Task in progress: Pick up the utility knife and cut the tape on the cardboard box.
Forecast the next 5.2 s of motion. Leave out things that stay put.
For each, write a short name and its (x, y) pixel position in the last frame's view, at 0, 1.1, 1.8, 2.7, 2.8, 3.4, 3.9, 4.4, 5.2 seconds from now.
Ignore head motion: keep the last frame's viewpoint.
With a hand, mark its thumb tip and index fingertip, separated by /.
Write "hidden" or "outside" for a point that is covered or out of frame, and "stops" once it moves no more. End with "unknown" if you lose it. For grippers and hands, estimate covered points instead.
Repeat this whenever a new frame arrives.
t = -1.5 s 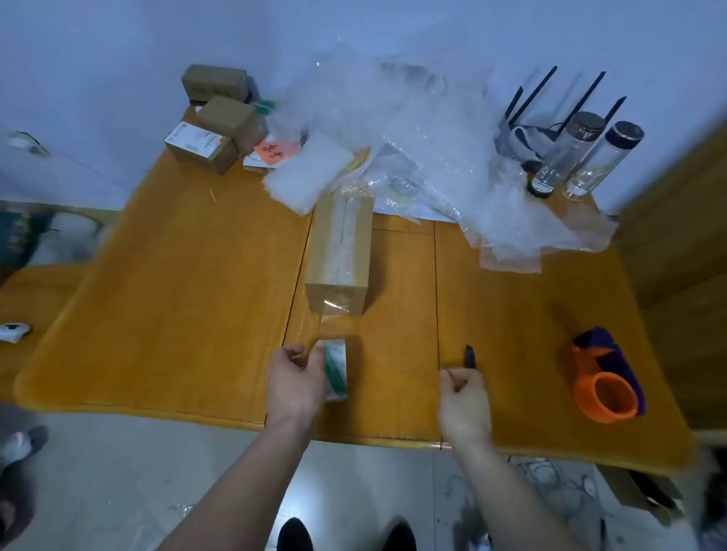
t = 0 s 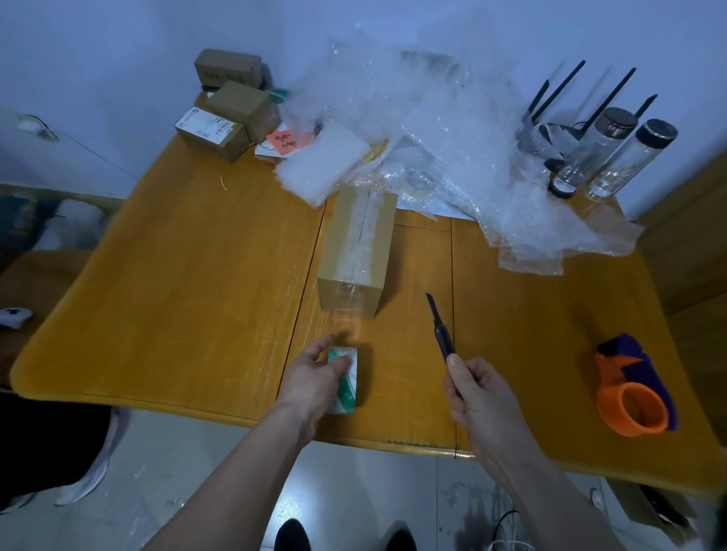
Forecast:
black utility knife: (442, 336) (345, 263) (366, 295) (361, 323) (359, 323) (356, 324) (356, 327) (376, 330) (516, 386)
roll of clear tape with green and white core: (343, 379) (347, 391) (350, 391) (353, 393) (354, 392) (353, 392) (354, 393) (351, 396) (352, 399)
left hand: (345, 355)/(335, 329) (347, 339)/(354, 347) (351, 341)/(359, 349) (351, 343)/(360, 350) (351, 343)/(360, 350) (351, 342)/(361, 350) (352, 344)/(361, 351) (350, 348)/(359, 357) (351, 353)/(359, 363)
right hand: (450, 357)/(451, 381) (355, 278)/(355, 268) (382, 299)/(395, 311) (375, 318)/(378, 310) (372, 318)/(375, 311) (370, 319)/(374, 307) (371, 322)/(373, 313) (392, 321)/(391, 317) (512, 400)/(518, 406)

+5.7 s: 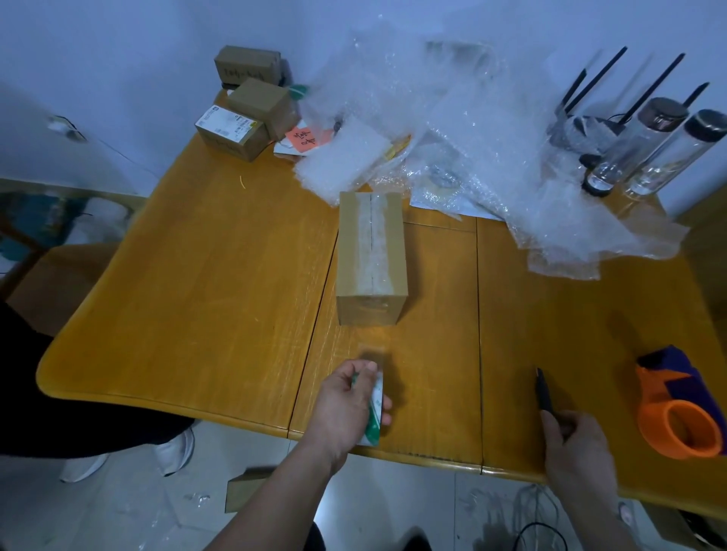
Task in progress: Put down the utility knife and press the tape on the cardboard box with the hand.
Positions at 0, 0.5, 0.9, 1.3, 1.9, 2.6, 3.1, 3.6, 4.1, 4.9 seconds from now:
right hand: (545, 414)/(558, 425) (371, 294)/(370, 255) (370, 304)/(368, 264) (358, 315)/(367, 264) (360, 319)/(366, 262) (366, 316)/(367, 261) (372, 315)/(368, 261) (377, 320)/(369, 261) (364, 313)/(366, 261) (417, 290)/(432, 248)

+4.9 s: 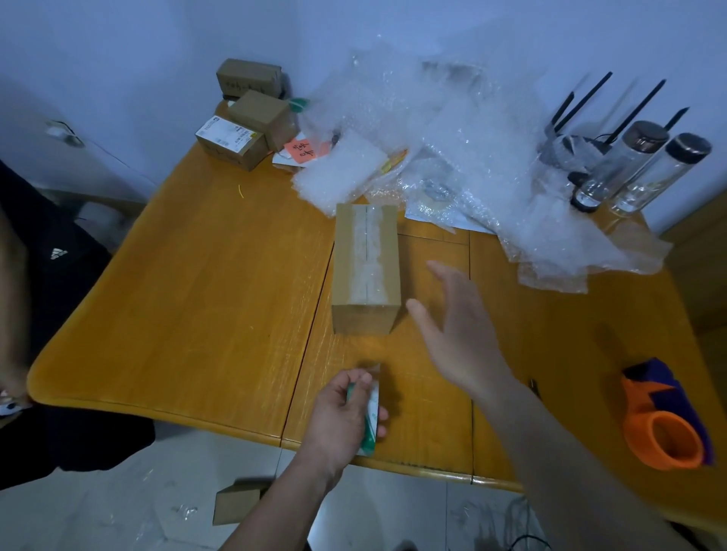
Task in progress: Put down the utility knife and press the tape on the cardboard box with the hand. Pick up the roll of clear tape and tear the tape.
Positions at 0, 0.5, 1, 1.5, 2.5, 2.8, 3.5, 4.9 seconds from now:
roll of clear tape with green and white core: (369, 418) (532, 382) hidden hidden hidden hidden hidden hidden
left hand: (371, 374)/(380, 380) (589, 262)/(623, 301) unknown
right hand: (412, 300)/(426, 260) (566, 202)/(520, 128) unknown

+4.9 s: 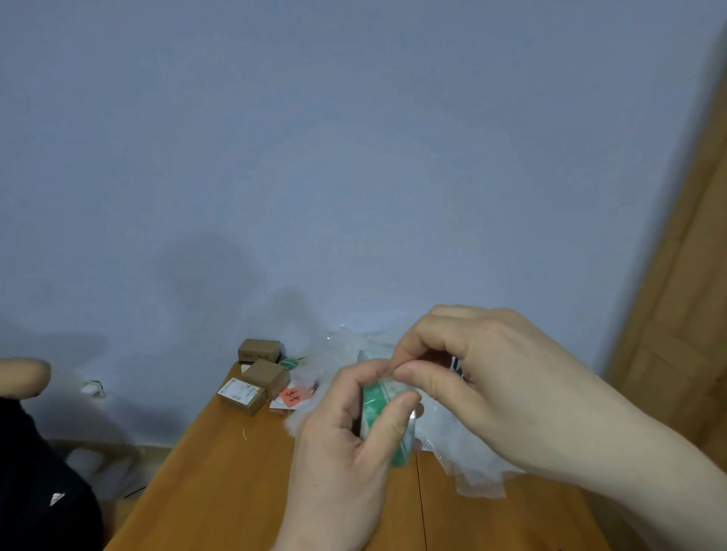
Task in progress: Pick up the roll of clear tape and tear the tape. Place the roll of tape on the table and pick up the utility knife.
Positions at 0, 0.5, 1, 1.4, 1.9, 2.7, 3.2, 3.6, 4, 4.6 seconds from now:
black utility knife: hidden hidden outside outside outside outside outside outside (475, 532) (478, 442)
roll of clear tape with green and white core: (389, 420) (441, 454) (497, 492) outside outside outside stops
left hand: (421, 390)/(405, 363) (463, 438)/(409, 357) (495, 449)/(479, 400) outside/(510, 530) outside outside outside outside (482, 531)/outside (474, 439)/(498, 464)
right hand: (395, 361)/(393, 372) (433, 385)/(443, 400) (548, 434)/(549, 461) outside outside outside outside outside outside (481, 469)/(465, 466)

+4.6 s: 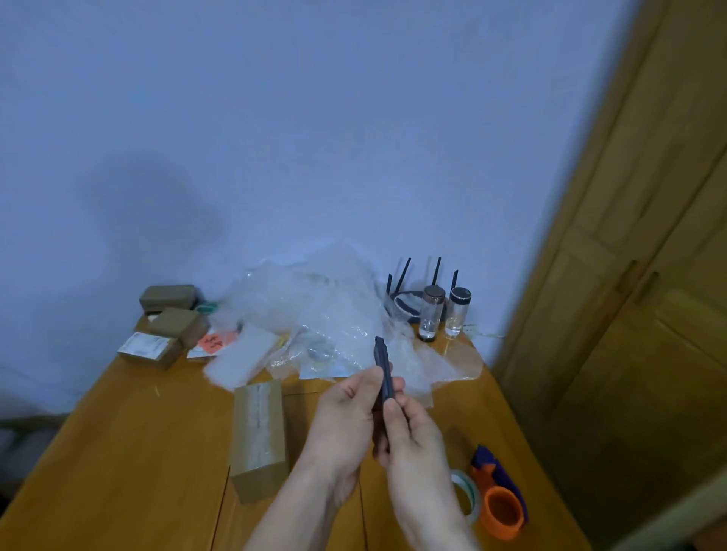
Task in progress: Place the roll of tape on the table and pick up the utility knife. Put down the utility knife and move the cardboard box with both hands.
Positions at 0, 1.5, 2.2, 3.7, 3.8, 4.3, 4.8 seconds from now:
black utility knife: (384, 371) (393, 500) (390, 502) (382, 518) stops
long taped cardboard box: (259, 440) (259, 440) (259, 440) (283, 486) (282, 485) stops
left hand: (378, 369)/(405, 391) (395, 515)/(408, 518) (381, 508)/(388, 502) (260, 542)/(236, 512) (261, 545)/(238, 514) (256, 547)/(240, 513) outside/(247, 513)
right hand: (387, 400)/(367, 401) (396, 529)/(397, 524) (389, 524)/(401, 517) outside/(301, 520) outside/(301, 518) outside/(306, 508) (288, 550)/(303, 507)

